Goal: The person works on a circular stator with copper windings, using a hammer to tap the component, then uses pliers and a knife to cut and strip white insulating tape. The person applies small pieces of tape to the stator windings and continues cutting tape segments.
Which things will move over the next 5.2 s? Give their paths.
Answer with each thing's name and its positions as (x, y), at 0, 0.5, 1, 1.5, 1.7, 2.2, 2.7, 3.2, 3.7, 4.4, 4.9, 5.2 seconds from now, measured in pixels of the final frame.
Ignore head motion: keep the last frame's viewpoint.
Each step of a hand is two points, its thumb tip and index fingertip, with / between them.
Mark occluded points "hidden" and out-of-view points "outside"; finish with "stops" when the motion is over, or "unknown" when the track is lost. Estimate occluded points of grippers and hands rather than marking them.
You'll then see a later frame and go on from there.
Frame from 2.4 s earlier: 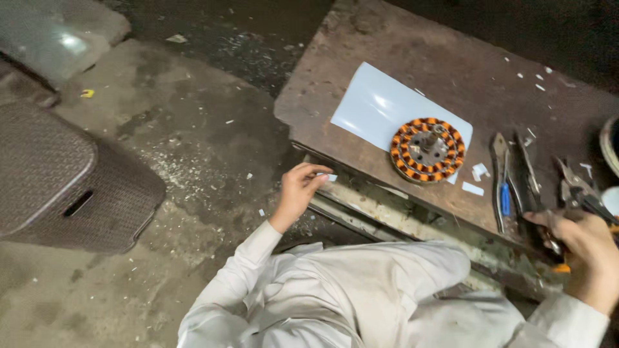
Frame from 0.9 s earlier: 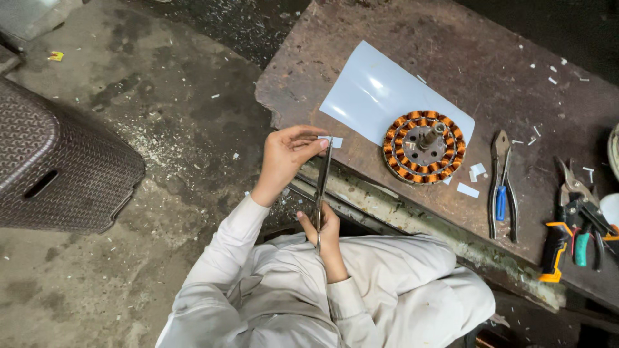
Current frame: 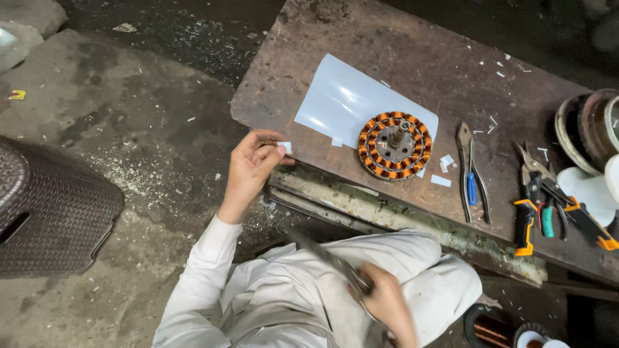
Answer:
large metal scissors: (343, 270) (343, 296) stops
small white insulation piece: (284, 148) (355, 208) (369, 204) (372, 194) (368, 196) (364, 194) (368, 196) (372, 198) (367, 201) (372, 200) (368, 203) (371, 199)
left hand: (283, 149)/(282, 137) (350, 204)/(357, 196) (361, 210)/(370, 192) (363, 199)/(367, 187) (362, 198)/(365, 187) (358, 200)/(360, 185) (361, 200)/(361, 191) (365, 202)/(365, 193) (364, 204)/(366, 193) (366, 205)/(363, 196) (363, 207)/(360, 198) (364, 199)/(366, 194)
right hand: (349, 287)/(362, 279) (363, 242)/(374, 221) (371, 210)/(378, 204) (376, 201)/(380, 196) (374, 200)/(376, 194) (369, 197)/(372, 189) (369, 197)/(372, 187) (374, 199)/(377, 190) (370, 204)/(390, 186) (372, 200)/(388, 191) (370, 203)/(391, 195) (377, 202)/(398, 193)

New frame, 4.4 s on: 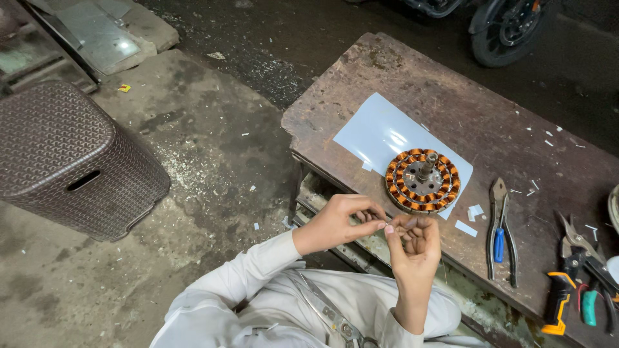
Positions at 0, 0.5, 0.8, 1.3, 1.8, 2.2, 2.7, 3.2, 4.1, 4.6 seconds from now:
small white insulation piece: (388, 223) (383, 226) (388, 223) (408, 233) (472, 233) stops
small white insulation piece: (367, 166) (367, 166) (367, 166) (367, 166) (367, 166) (375, 192) (387, 225) (388, 225) (395, 218) (391, 222)
left hand: (381, 225)/(381, 217) (378, 228)/(377, 220) (381, 222)/(385, 220) (384, 216)/(388, 208) (359, 200)/(366, 181) (359, 197)/(365, 189) (381, 223)/(392, 214) (382, 222)/(390, 215) (389, 219)/(391, 210) (384, 222)/(393, 212)
right hand: (389, 227)/(407, 222) (387, 229)/(409, 226) (394, 229)/(417, 225) (420, 242)/(435, 247) (477, 240)/(485, 239) (510, 257)/(519, 256) (394, 233)/(406, 220) (393, 233)/(403, 220) (397, 231)/(412, 222) (388, 234)/(403, 222)

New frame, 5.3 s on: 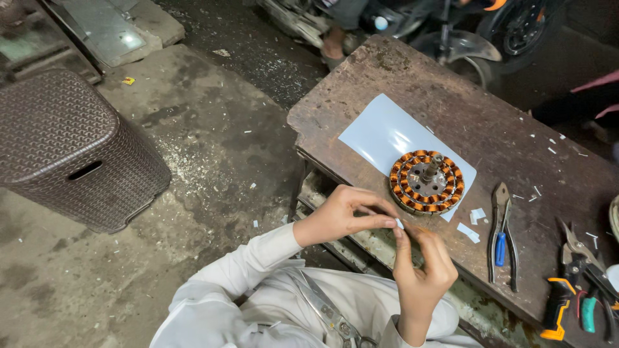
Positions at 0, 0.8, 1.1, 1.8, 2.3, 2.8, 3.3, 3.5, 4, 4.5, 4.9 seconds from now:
small white insulation piece: (399, 223) (400, 226) (396, 231) (380, 230) (389, 231) (398, 230) (509, 258) (480, 237) (474, 236) stops
left hand: (388, 223)/(395, 216) (390, 231)/(394, 221) (389, 234)/(389, 225) (378, 228)/(378, 221) (385, 218)/(383, 226) (392, 229)/(395, 220) (397, 229)/(401, 212) (411, 227)/(418, 203) (444, 202)/(449, 196) (384, 228)/(387, 221) (393, 269)/(395, 263)
right hand: (402, 230)/(410, 228) (401, 234)/(405, 229) (397, 238)/(398, 236) (382, 238)/(388, 232) (396, 237)/(403, 231) (399, 236)/(406, 229) (508, 262)/(516, 267) (481, 242)/(491, 245) (474, 237)/(492, 237) (580, 318)/(583, 319) outside

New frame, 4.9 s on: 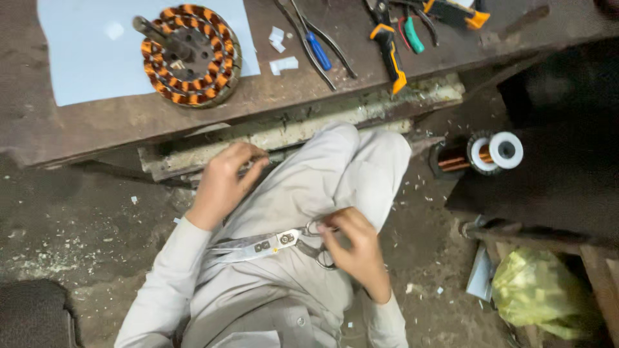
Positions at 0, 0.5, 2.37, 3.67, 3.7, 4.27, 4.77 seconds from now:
large metal scissors: (280, 241) (284, 248) (405, 157) (336, 155) (336, 155) (337, 157) (230, 178)
long narrow white insulation strip: hidden hidden hidden (290, 190) (290, 185) (287, 169) (102, 131)
left hand: (265, 163)/(261, 156) (263, 156)/(260, 147) (296, 109)/(304, 92) (288, 181)/(290, 159) (288, 179)/(289, 157) (288, 175)/(280, 143) (86, 138)/(34, 131)
right hand: (323, 228)/(327, 223) (328, 271)/(316, 239) (367, 162)/(374, 169) (295, 187)/(301, 177) (295, 187)/(300, 177) (295, 186)/(301, 178) (221, 213)/(224, 197)

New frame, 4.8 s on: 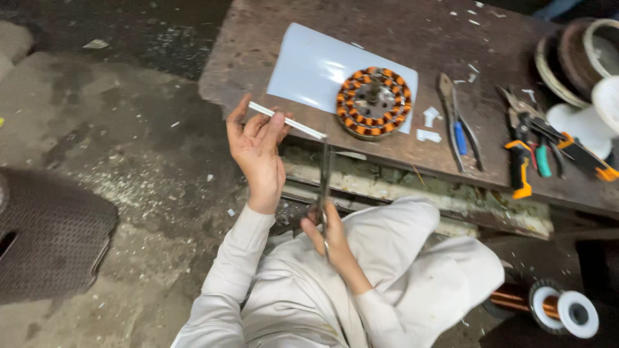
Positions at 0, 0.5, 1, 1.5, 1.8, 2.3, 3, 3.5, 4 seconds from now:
large metal scissors: (323, 198) (297, 175) (311, 156) (310, 164) (308, 170) stops
long narrow white insulation strip: (287, 121) (290, 126) (310, 136) (307, 141) stops
left hand: (279, 120)/(249, 100) (280, 126)/(255, 114) (299, 135)/(277, 126) (298, 142)/(276, 134) (296, 144)/(273, 135) stops
right hand: (306, 221)/(314, 210) (281, 193)/(286, 183) (290, 184)/(290, 174) (289, 189)/(293, 172) (293, 184)/(288, 177) (285, 192)/(288, 183) (277, 195)/(286, 178) (277, 201)/(287, 182) (280, 199)/(286, 185)

